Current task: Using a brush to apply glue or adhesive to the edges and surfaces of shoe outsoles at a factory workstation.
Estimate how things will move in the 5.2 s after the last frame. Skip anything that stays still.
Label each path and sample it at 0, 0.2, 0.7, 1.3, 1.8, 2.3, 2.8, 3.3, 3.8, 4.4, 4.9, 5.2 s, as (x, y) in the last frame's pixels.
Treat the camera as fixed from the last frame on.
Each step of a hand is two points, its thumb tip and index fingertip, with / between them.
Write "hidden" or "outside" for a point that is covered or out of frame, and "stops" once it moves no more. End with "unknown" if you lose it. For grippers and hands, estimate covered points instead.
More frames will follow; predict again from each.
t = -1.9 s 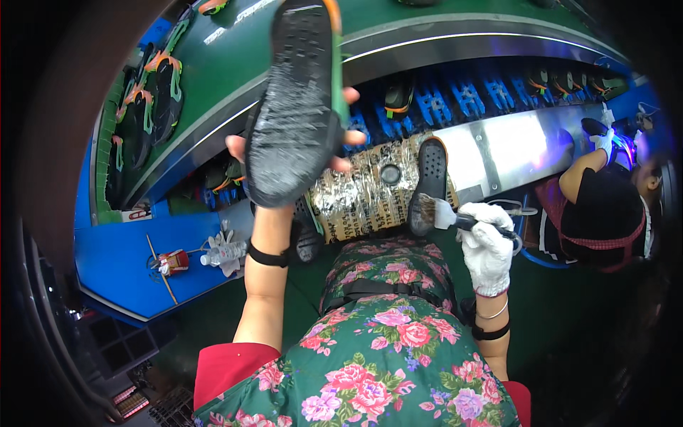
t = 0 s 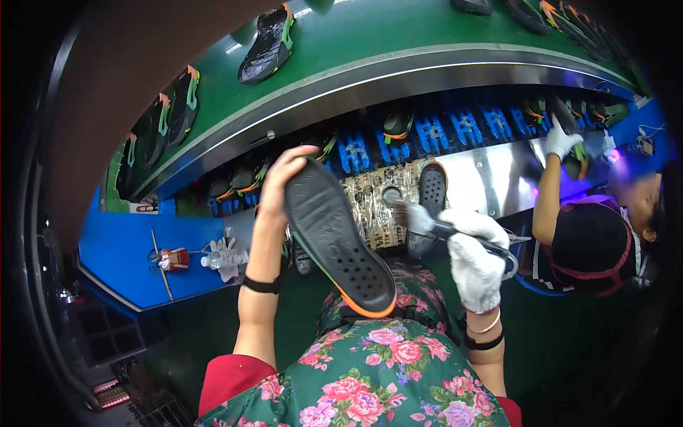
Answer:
glue brush with feed tube: (438, 227) (396, 215) (385, 216) (383, 191) (388, 197) (400, 192) (371, 229) (383, 220) (376, 248) (384, 252) (392, 252) (391, 258)
black outsole with orange-green trim: (336, 237) (359, 251) (374, 233) (386, 217) (378, 206) (380, 199) (368, 200) (363, 192) (359, 186) (356, 171) (350, 166) (345, 160)
left hand: (299, 159)/(311, 149) (325, 175)/(362, 182) (322, 202)/(391, 216) (327, 204)/(393, 195) (318, 190)/(379, 180) (328, 185)/(386, 178) (319, 190)/(382, 187) (306, 173)/(391, 175) (302, 164)/(392, 167) (285, 167)/(387, 163) (268, 169)/(381, 158) (262, 175)/(382, 162)
right hand: (456, 241)/(459, 219) (407, 233)/(405, 209) (396, 232)/(395, 215) (393, 232)/(385, 215) (398, 238)/(391, 212) (405, 240)/(402, 218) (391, 257)/(385, 244) (390, 257)/(385, 244) (389, 272)/(386, 262) (395, 279)/(396, 268) (402, 276)/(403, 267) (404, 279)/(405, 270)

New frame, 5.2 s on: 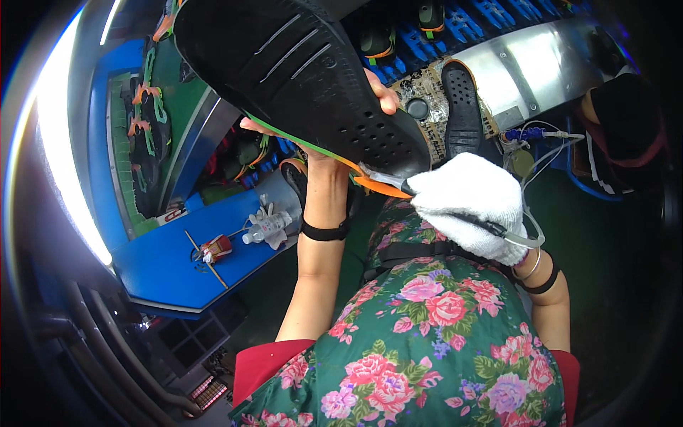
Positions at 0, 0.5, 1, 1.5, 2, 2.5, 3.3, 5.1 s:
glue brush with feed tube: (408, 186) (397, 193) (422, 179) (423, 182) (417, 184) (425, 176) (424, 171) (458, 135)
black outsole with orange-green trim: (315, 88) (314, 84) (321, 83) (306, 82) (317, 63) (321, 65) (392, 82) (430, 122)
left hand: (238, 142)/(355, 73) (240, 134)/(349, 60) (245, 123)/(353, 51) (246, 112)/(363, 74) (243, 101)/(379, 58) (234, 116)/(373, 49) (283, 58)/(414, 25) (399, 125)/(426, 111)
right hand: (432, 209)/(429, 199) (422, 226)/(408, 214) (441, 206)/(442, 199) (444, 205)/(443, 194) (434, 225)/(424, 218) (443, 208)/(434, 193) (444, 200)/(432, 189) (480, 156)/(477, 141)

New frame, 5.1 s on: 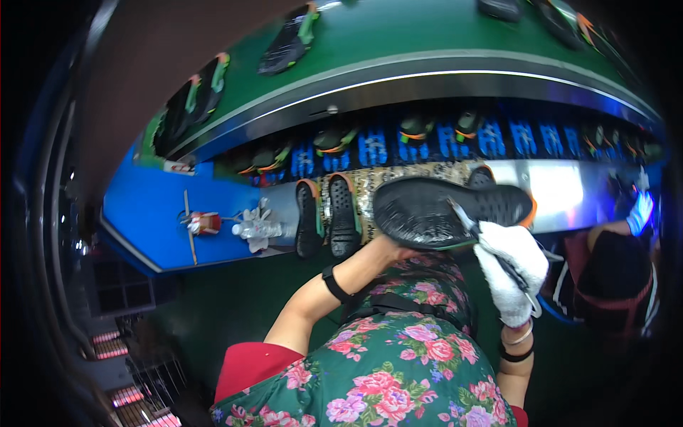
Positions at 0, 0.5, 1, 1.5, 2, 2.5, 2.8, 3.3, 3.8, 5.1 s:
glue brush with feed tube: (476, 231) (492, 211) (490, 189) (473, 210) (480, 200) (455, 223) (456, 225) (453, 244) (470, 219) (458, 244)
black outsole with orange-green trim: (450, 211) (461, 206) (475, 217) (457, 207) (445, 181) (447, 159) (451, 153) (445, 156) (445, 159) (479, 187)
left hand: (428, 203)/(450, 202) (408, 195)/(461, 205) (430, 215)/(477, 224) (419, 204)/(467, 214) (411, 174)/(458, 181) (411, 156)/(478, 159) (410, 147)/(482, 146) (395, 146)/(479, 146) (397, 148)/(479, 149) (436, 148)/(472, 167)
right hand: (483, 250)/(487, 240) (492, 244)/(497, 231) (488, 236)/(492, 219) (481, 242)/(484, 230) (476, 242)/(478, 225) (458, 255)/(459, 242) (452, 261)/(452, 250) (460, 263)/(464, 258) (472, 249)/(478, 241) (459, 279)/(459, 265)

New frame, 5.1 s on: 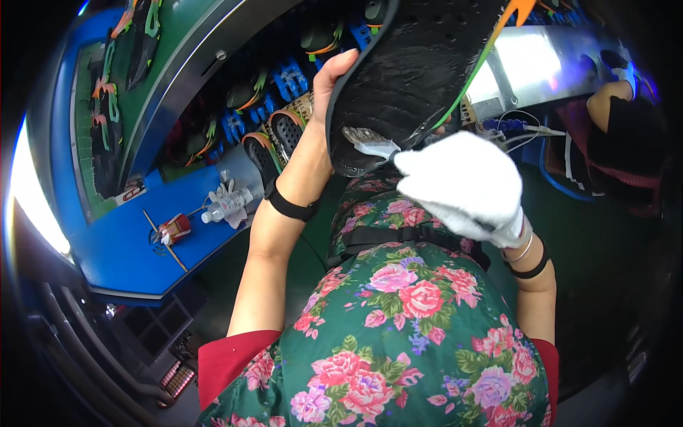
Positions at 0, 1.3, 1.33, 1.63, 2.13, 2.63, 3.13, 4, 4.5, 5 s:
glue brush with feed tube: (397, 156) (427, 102) (439, 82) (416, 94) (450, 118) (448, 132) (460, 132) (420, 104) (430, 68) (406, 19)
black outsole with orange-green trim: (411, 69) (407, 40) (409, 46) (383, 57) outside outside stops
black outsole with orange-green trim: hidden hidden hidden hidden hidden hidden hidden (395, 156) (403, 110) (418, 96)
left hand: (332, 45)/(399, 48) (358, 40)/(415, 38) (362, 48)/(413, 44) (341, 67)/(393, 56) outside outside outside (323, 75)/(376, 79) (316, 90)/(416, 70) (332, 85)/(426, 71)
right hand: (417, 200)/(405, 185) (453, 127)/(451, 110) (458, 105)/(454, 87) (435, 121)/(426, 105) (464, 129)/(464, 110) (455, 143)/(454, 128) (467, 141)/(466, 126) (443, 132)/(443, 102) (456, 100)/(462, 78) (431, 96)/(425, 65)

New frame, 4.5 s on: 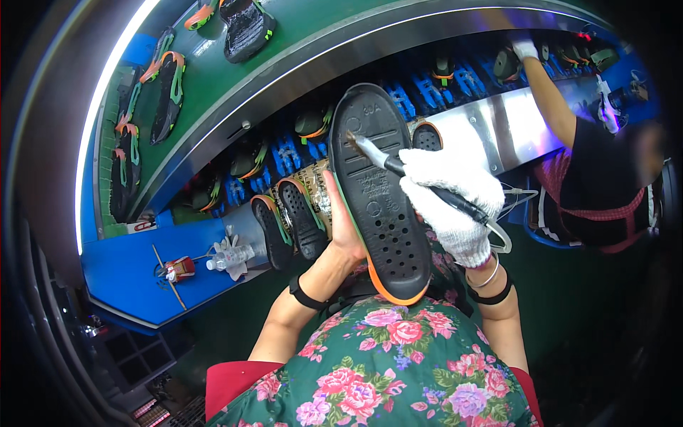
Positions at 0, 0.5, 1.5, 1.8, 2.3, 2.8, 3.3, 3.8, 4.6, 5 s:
glue brush with feed tube: (395, 165) (380, 134) (372, 166) (364, 193) (374, 186) (368, 213) (381, 209) (378, 220) (386, 225) (381, 225)
black outsole with orange-green trim: (379, 192) (391, 180) (365, 173) (360, 168) (356, 154) (344, 153) (335, 146) (331, 140) (334, 128) (344, 121)
left hand: (320, 171)/(391, 160) (332, 171)/(402, 157) (311, 175)/(373, 158) (304, 168)/(376, 151) (297, 151)/(386, 144) (279, 146)/(374, 133) (265, 149)/(365, 121) (255, 153)/(363, 123) (298, 141)/(361, 125) (319, 140)/(368, 125)
right hand: (412, 186)/(415, 171) (394, 185)/(388, 167) (386, 219)/(369, 194) (388, 221)/(376, 204) (390, 223)/(379, 208) (393, 236)/(384, 224) (399, 236)/(395, 223) (396, 243)/(392, 233) (403, 245)/(403, 235) (398, 253)/(391, 243)

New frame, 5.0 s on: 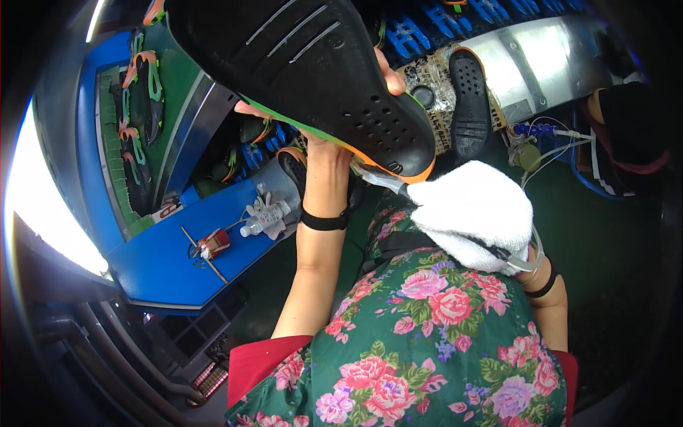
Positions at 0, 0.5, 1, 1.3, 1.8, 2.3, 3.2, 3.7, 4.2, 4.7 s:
glue brush with feed tube: (407, 190) (426, 181) (433, 194) (434, 182) (432, 206) (445, 207) (437, 199) (477, 139) (470, 138) (477, 95)
black outsole with orange-green trim: (318, 73) (327, 76) (326, 78) (322, 76) (336, 72) (364, 72) (468, 96) (429, 103) (437, 114) (430, 94)
left hand: (305, 99)/(368, 65) (292, 100)/(371, 59) (310, 99)/(369, 57) (295, 89)/(376, 54) (307, 88)/(384, 53) (252, 104)/(399, 44) (361, 46)/(445, 55) (376, 65)/(449, 76) (387, 119)/(421, 105) (375, 112)/(457, 87)
right hand: (431, 222)/(420, 214) (443, 213)/(446, 205) (457, 216)/(459, 209) (454, 210)/(453, 200) (456, 229)/(453, 222) (466, 223)/(468, 213) (459, 230)/(442, 224) (494, 158)/(493, 141) (486, 168)/(482, 156) (495, 143)/(495, 127)

